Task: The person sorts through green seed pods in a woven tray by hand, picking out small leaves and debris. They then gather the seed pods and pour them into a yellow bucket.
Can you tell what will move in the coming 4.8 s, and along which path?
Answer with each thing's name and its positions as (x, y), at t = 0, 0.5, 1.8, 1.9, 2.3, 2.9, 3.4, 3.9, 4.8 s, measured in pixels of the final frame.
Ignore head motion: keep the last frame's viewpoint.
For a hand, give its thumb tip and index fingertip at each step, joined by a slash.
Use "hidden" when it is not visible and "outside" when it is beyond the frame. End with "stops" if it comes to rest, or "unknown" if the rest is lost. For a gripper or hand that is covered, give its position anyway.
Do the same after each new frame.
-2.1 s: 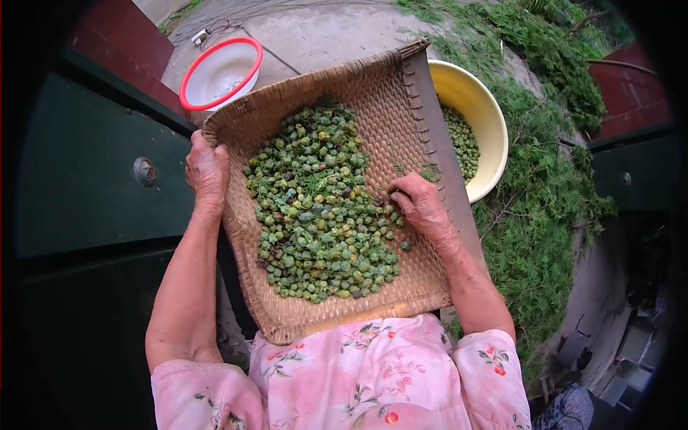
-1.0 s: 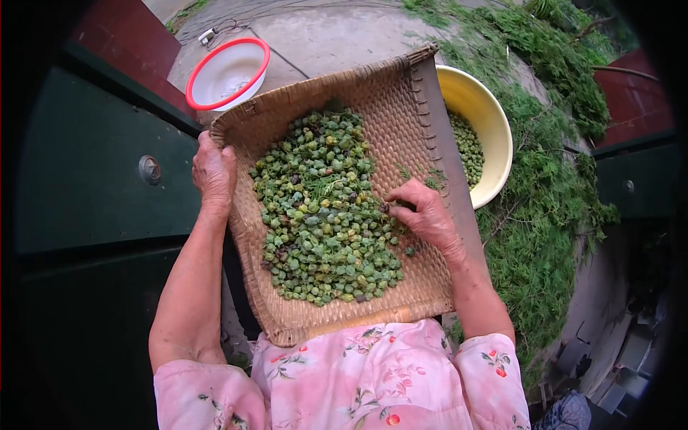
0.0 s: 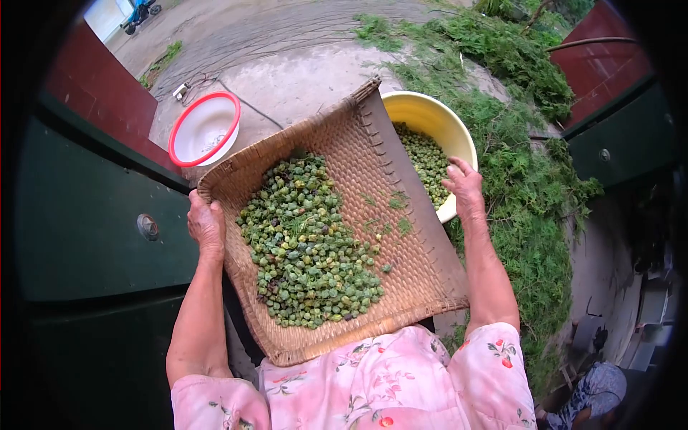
woven wicker tray: (328, 231) (334, 230) (330, 226) (330, 227) (398, 228) (357, 208) (338, 207) (332, 209) (327, 221)
left hand: (213, 203)/(201, 192) (213, 207)/(199, 194) (244, 275)/(230, 258) (245, 281)/(235, 265) (298, 264)/(290, 249) (270, 262)/(261, 247) (265, 266)/(250, 248) (271, 289)/(260, 273) (265, 295)/(257, 277)
right hand: (446, 168)/(449, 158) (440, 236)/(439, 230) (441, 246)/(446, 245) (444, 247)/(447, 248) (501, 283)/(496, 288) (476, 234)/(478, 236) (440, 221)/(447, 208) (420, 235)/(421, 229) (401, 257)/(403, 251)

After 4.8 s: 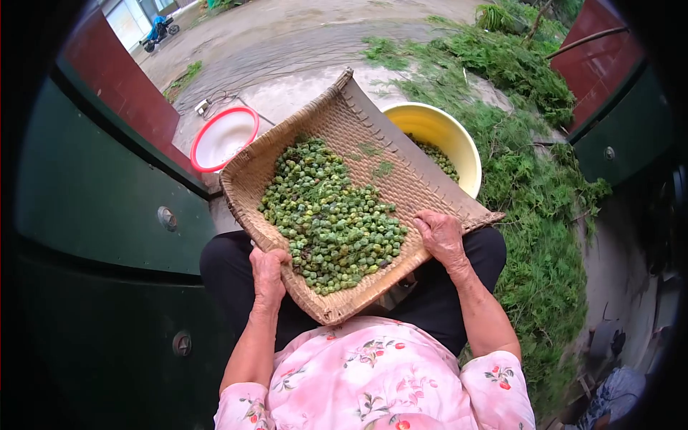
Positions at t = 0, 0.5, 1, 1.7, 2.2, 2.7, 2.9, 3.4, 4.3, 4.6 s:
left hand: (286, 255)/(279, 240) (283, 241)/(275, 223) (271, 182)/(267, 166) (300, 150)/(302, 142) (297, 151)/(298, 145) (317, 168)/(319, 162) (307, 164)/(309, 158) stops
right hand: (415, 221)/(418, 218) (401, 214)/(397, 205) (396, 196)/(394, 187) (434, 159)/(436, 149) (376, 190)/(372, 183) (369, 183)/(367, 179) (382, 179)/(381, 169) (374, 199)/(372, 189) (373, 190)/(374, 183) (381, 195)/(379, 187)

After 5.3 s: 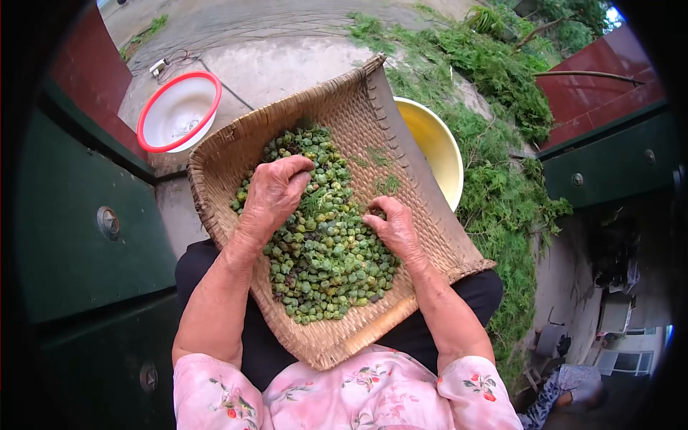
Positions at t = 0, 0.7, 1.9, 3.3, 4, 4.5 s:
left hand: (307, 171)/(309, 165) (308, 172)/(310, 165) (289, 166)/(291, 154) (245, 239)/(205, 199) (254, 112)/(233, 128) (256, 111)/(235, 125)
right hand: (366, 217)/(373, 209) (371, 216)/(376, 206) (375, 226)/(374, 217) (466, 168)/(462, 164) (341, 204)/(340, 172) (376, 182)/(374, 169)

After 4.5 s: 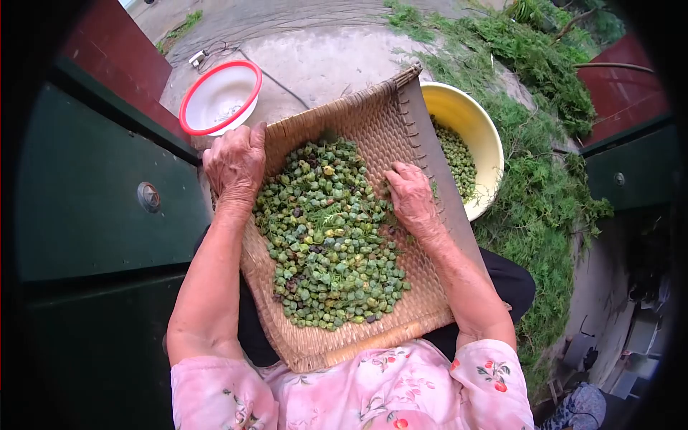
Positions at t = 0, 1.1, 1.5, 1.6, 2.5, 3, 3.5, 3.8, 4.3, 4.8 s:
left hand: (262, 127)/(245, 140) (257, 144)/(249, 129) (259, 145)/(248, 130) (259, 145)/(248, 129) (258, 145)/(248, 129) (259, 145)/(248, 129) (258, 146)/(248, 130) (259, 145)/(248, 130) (260, 145)/(248, 130) (257, 138)/(250, 118)
right hand: (392, 189)/(390, 175) (378, 164)/(376, 153) (392, 162)/(388, 154) (395, 164)/(390, 156) (371, 163)/(368, 158) (390, 164)/(389, 160) (403, 175)/(403, 168) (393, 181)/(393, 174) (407, 169)/(405, 162) (395, 176)/(397, 167)

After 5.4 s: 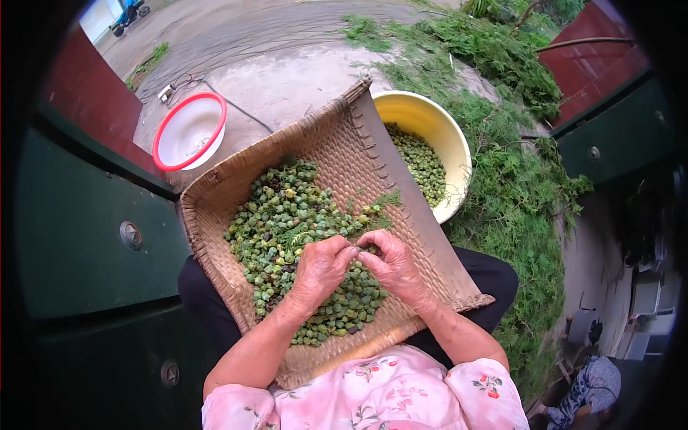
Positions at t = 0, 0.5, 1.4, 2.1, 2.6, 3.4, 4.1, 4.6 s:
left hand: (351, 249)/(348, 251) (359, 260)/(365, 239) (293, 208)/(296, 197) (306, 217)/(310, 204) (323, 229)/(326, 228) (355, 250)/(357, 241) (350, 237)/(349, 232) (351, 236)/(358, 232)
right hand: (361, 257)/(361, 244) (424, 198)/(424, 185) (383, 208)/(381, 190) (374, 204)/(370, 204) (361, 222)/(353, 218) (364, 223)/(356, 219) (362, 225)/(357, 220) (393, 224)/(394, 217)

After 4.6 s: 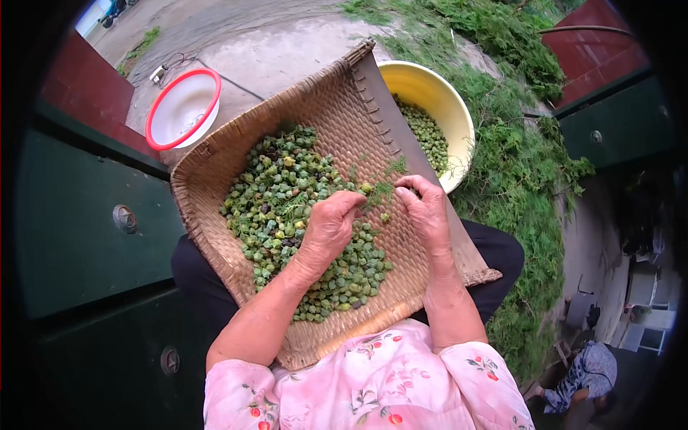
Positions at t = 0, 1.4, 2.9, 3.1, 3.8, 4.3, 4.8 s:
left hand: (355, 204)/(363, 200) (373, 222)/(369, 227) (334, 194)/(336, 186) (341, 198)/(344, 182) (354, 203)/(356, 194) (346, 195)/(350, 195) (352, 201)/(358, 195)
right hand: (400, 192)/(400, 185) (396, 196)/(392, 190) (367, 198)/(369, 185) (364, 205)/(363, 195) (364, 201)/(361, 196) (381, 189)/(378, 181) (366, 207)/(359, 195)

